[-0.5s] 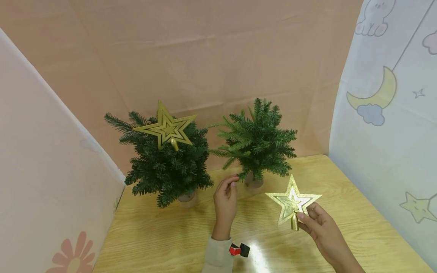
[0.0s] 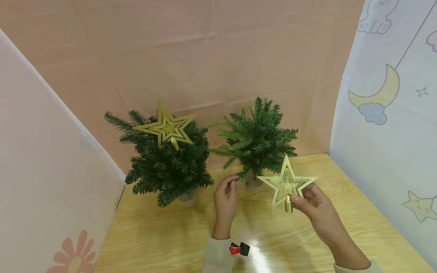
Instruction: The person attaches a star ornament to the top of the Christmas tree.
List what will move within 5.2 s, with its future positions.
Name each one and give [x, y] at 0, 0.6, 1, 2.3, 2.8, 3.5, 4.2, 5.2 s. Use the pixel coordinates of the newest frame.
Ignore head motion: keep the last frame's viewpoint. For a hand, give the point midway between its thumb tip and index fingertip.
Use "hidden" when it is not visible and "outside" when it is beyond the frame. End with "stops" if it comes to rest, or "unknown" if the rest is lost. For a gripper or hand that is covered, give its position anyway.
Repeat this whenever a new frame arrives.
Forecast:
gold star tree topper: [287, 184] [288, 176] [288, 175] [290, 167] [286, 154] [280, 115] [273, 88] [266, 89]
right hand: [300, 193] [301, 190] [302, 189] [298, 171] [296, 155] [290, 117] [282, 88] [277, 89]

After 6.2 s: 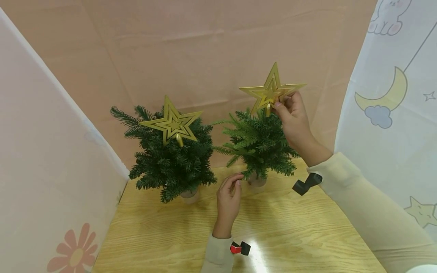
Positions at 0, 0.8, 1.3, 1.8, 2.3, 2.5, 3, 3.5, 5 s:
right hand: [282, 94] [281, 96] [281, 97] [281, 99] [279, 99] [279, 98] [279, 98] [275, 101] [279, 103]

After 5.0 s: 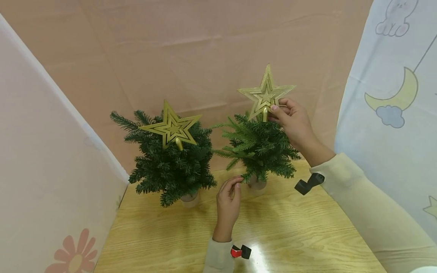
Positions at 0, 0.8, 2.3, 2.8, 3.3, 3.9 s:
right hand: [276, 106] [276, 106] [277, 106] [279, 105] [282, 103] [286, 101]

